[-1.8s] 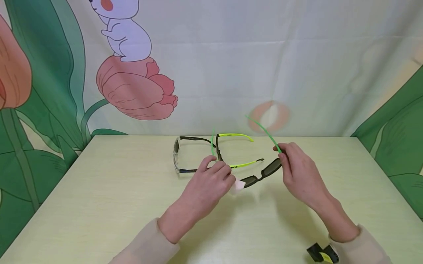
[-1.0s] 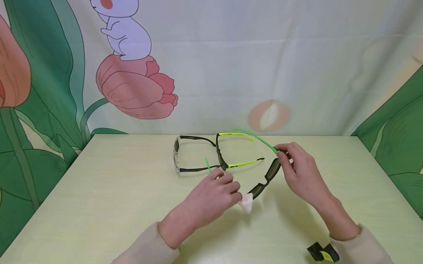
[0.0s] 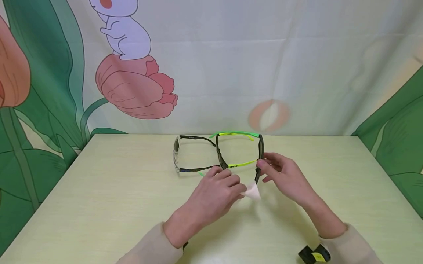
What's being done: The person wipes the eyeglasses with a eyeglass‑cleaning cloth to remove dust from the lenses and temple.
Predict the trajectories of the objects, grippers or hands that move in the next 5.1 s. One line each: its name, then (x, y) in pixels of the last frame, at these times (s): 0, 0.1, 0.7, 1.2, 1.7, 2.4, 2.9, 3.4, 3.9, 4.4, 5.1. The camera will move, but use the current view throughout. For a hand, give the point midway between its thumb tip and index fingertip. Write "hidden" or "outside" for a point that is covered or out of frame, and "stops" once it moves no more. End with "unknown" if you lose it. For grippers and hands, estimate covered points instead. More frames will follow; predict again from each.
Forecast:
sunglasses with green temples: (259, 166) (259, 166) (259, 167) (259, 169) (264, 170) (275, 168) (274, 168) (269, 167) (263, 168) (264, 168) (277, 169)
pale pink cleaning cloth: (252, 193) (253, 194) (256, 196) (257, 199) (254, 199) (239, 198) (235, 196) (243, 199) (250, 198) (252, 198) (241, 199)
left hand: (234, 187) (235, 188) (237, 191) (241, 194) (237, 193) (224, 191) (223, 189) (230, 191) (237, 191) (237, 191) (227, 191)
right hand: (248, 157) (248, 157) (248, 156) (247, 158) (251, 158) (261, 155) (261, 155) (256, 154) (251, 155) (251, 154) (261, 156)

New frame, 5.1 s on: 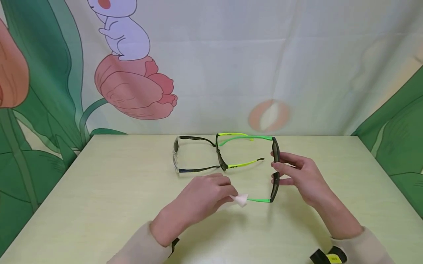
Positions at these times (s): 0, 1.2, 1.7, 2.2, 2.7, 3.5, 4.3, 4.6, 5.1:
sunglasses with green temples: (277, 170) (278, 171) (275, 172) (280, 174) (277, 183) (266, 189) (258, 195) (259, 193) (270, 186)
pale pink cleaning cloth: (241, 199) (244, 201) (255, 203) (229, 176) (218, 164) (225, 165) (240, 165) (237, 164) (222, 164)
left hand: (227, 192) (229, 193) (240, 193) (224, 166) (212, 158) (219, 157) (232, 160) (229, 159) (216, 156)
right hand: (261, 156) (262, 157) (261, 158) (264, 160) (260, 167) (250, 172) (242, 178) (244, 176) (254, 170)

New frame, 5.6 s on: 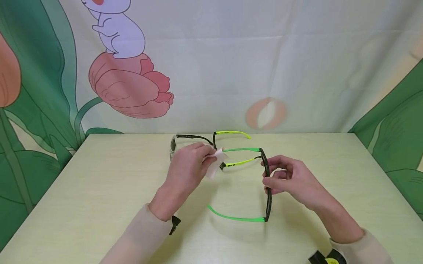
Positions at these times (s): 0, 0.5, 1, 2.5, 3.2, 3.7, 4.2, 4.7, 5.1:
sunglasses with green temples: (269, 184) (264, 187) (260, 188) (278, 179) (267, 186) (265, 184) (278, 169) (281, 161) (279, 159)
pale pink cleaning cloth: (216, 162) (226, 160) (237, 163) (216, 163) (228, 163) (232, 170) (220, 171) (216, 173) (216, 177)
left hand: (211, 155) (219, 155) (229, 158) (211, 156) (222, 157) (226, 163) (215, 165) (212, 167) (211, 169)
right hand: (253, 169) (246, 171) (240, 175) (257, 164) (247, 172) (248, 169) (264, 157) (267, 152) (266, 151)

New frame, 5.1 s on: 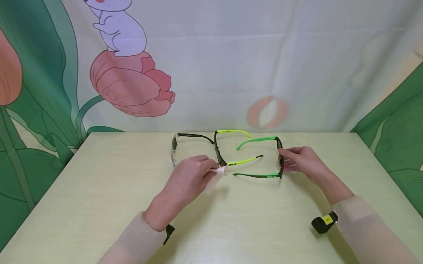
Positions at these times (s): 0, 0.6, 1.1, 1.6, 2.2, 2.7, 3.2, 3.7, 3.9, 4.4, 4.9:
sunglasses with neon yellow temples: (216, 147) (216, 147) (216, 147) (216, 147) (216, 147) (216, 147) (214, 151) (217, 148) (219, 146) (220, 141) (223, 133)
pale pink cleaning cloth: (217, 176) (216, 180) (216, 182) (217, 183) (220, 185) (221, 187) (220, 189) (216, 183) (214, 177) (213, 158) (212, 149)
left hand: (212, 168) (211, 171) (212, 173) (212, 174) (215, 177) (216, 179) (214, 180) (211, 174) (210, 168) (207, 150) (204, 142)
right hand: (267, 150) (267, 148) (265, 143) (247, 155) (228, 162) (226, 161) (227, 163) (227, 158) (229, 156) (234, 151) (240, 144)

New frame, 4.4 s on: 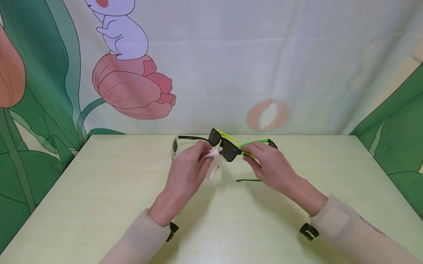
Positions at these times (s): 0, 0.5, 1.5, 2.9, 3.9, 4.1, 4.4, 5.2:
sunglasses with neon yellow temples: (222, 142) (225, 134) (220, 141) (221, 148) (229, 153) (228, 152) (228, 153) (223, 150)
pale pink cleaning cloth: (213, 160) (212, 151) (235, 158) (240, 162) (243, 170) (242, 172) (234, 169) (243, 173)
left hand: (208, 152) (204, 144) (222, 157) (227, 157) (231, 165) (230, 167) (223, 163) (231, 167)
right hand: (235, 153) (240, 146) (239, 149) (239, 153) (241, 156) stops

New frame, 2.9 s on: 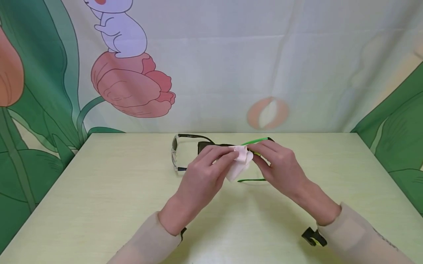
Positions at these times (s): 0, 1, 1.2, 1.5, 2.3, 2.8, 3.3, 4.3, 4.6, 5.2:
sunglasses with neon yellow temples: (221, 146) (229, 151) (228, 150) (228, 151) (222, 149) (218, 148) (222, 148) (228, 151) stops
pale pink cleaning cloth: (240, 160) (243, 169) (242, 170) (234, 167) (243, 171) (242, 168) (240, 171) (242, 171) (243, 173) (229, 165)
left hand: (226, 156) (231, 163) (230, 165) (223, 161) (231, 165) (231, 160) (228, 163) (231, 162) (231, 167) (219, 162)

